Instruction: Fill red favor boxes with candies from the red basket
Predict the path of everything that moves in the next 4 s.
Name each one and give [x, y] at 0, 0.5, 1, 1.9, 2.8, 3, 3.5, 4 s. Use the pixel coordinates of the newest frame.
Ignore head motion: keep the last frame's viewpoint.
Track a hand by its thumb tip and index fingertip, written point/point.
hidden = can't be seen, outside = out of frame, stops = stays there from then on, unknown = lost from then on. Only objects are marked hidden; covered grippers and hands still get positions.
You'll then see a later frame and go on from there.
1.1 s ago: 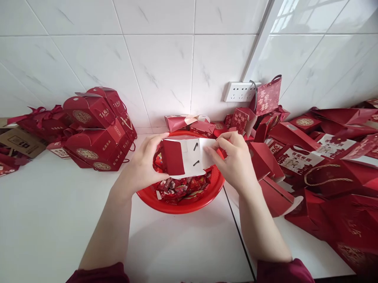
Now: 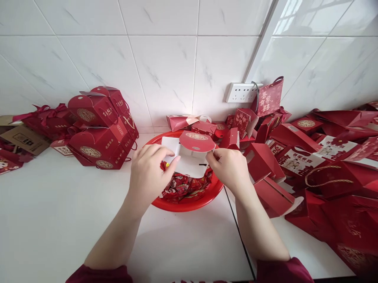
red favor box with white interior: [188, 156] [185, 164] [186, 163] [191, 155] [174, 176] [177, 175] [182, 141] [167, 143]
left hand: [177, 158]/[173, 161] [172, 154]/[158, 166] [172, 158]/[164, 169] [175, 159]/[163, 174] [161, 170]/[149, 172] [168, 160]/[160, 170] [175, 158]/[170, 136] [168, 158]/[155, 141]
right hand: [211, 153]/[222, 166] [200, 161]/[216, 171] [192, 166]/[183, 159] [209, 153]/[206, 138] [198, 171]/[187, 170] [198, 172]/[195, 175] [201, 149]/[198, 150] [191, 187]/[194, 199]

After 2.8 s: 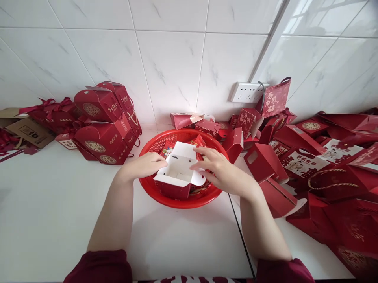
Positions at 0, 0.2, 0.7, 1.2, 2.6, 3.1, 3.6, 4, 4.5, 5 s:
red favor box with white interior: [178, 173] [181, 171] [187, 139] [171, 140] [176, 141] [178, 155] [174, 157] [181, 167] [180, 171] [176, 166]
red candy packet with white edge: hidden hidden hidden hidden hidden hidden [181, 193] [202, 179] [186, 163] [200, 145]
left hand: [165, 167]/[153, 168] [172, 157]/[164, 166] [180, 154]/[175, 134] [172, 155]/[159, 138] [173, 160]/[162, 136] [172, 172]/[177, 154] [167, 173]/[166, 152] [174, 181]/[176, 155] [174, 184]/[175, 166] [169, 178]/[174, 160]
right hand: [202, 169]/[191, 167] [201, 170]/[198, 173] [206, 147]/[202, 148] [194, 184]/[197, 196] [184, 187]/[182, 192] [179, 200]/[165, 196] [183, 208]/[172, 197] [205, 193]/[194, 178] [189, 161]/[180, 149] [197, 157]/[194, 139]

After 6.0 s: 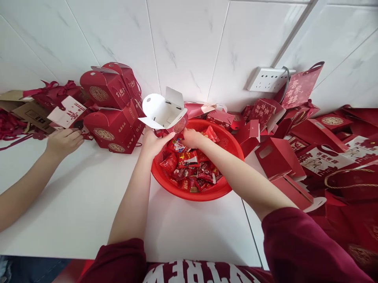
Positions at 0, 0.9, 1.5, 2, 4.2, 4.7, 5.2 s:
red favor box with white interior: [166, 116] [163, 115] [166, 116] [169, 116] [201, 162] [176, 127] [173, 126]
left hand: [175, 133]/[164, 119] [173, 132]/[164, 118] [175, 135]/[166, 120] [177, 137]/[163, 116] [186, 173]/[195, 147] [176, 144]/[162, 125] [174, 145]/[160, 125]
right hand: [179, 142]/[180, 134] [183, 138]/[181, 139] [179, 157]/[181, 153] [183, 148]/[184, 148] unknown

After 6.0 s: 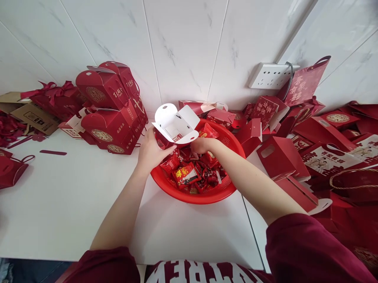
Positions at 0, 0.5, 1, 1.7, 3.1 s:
red favor box with white interior: [175, 129] [173, 128] [172, 127] [174, 126] [199, 155]
slim red wrapped candy: hidden hidden hidden [219, 150] [195, 153]
left hand: [174, 147]/[159, 127] [173, 145]/[158, 126] [172, 145]/[158, 126] [174, 145]/[160, 124] [191, 166]/[189, 137]
right hand: [188, 155]/[190, 155] [177, 156]/[179, 154] unknown

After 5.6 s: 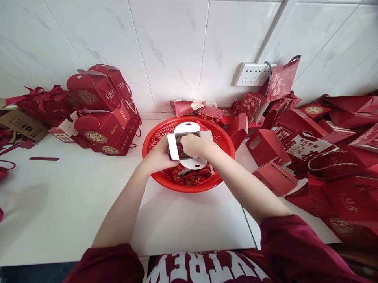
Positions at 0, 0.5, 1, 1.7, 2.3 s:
red favor box with white interior: [187, 146] [171, 125] [177, 129] [184, 136] [185, 140]
left hand: [180, 161]/[181, 137] [175, 142]/[163, 128] [179, 147]/[166, 130] [182, 151]/[173, 129] [183, 155]/[179, 137]

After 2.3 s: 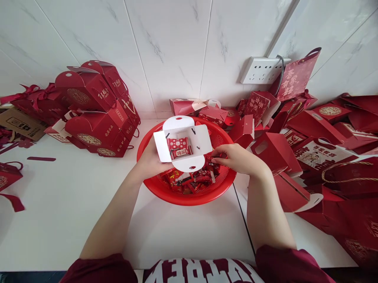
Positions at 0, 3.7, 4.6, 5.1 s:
red favor box with white interior: [182, 145] [189, 172] [190, 171] [188, 147]
red polka-dot candy packet: [178, 144] [186, 172] [186, 172] hidden
left hand: [180, 163]/[176, 143] [180, 191]/[194, 163] [180, 192]/[193, 165] [178, 167]/[174, 136]

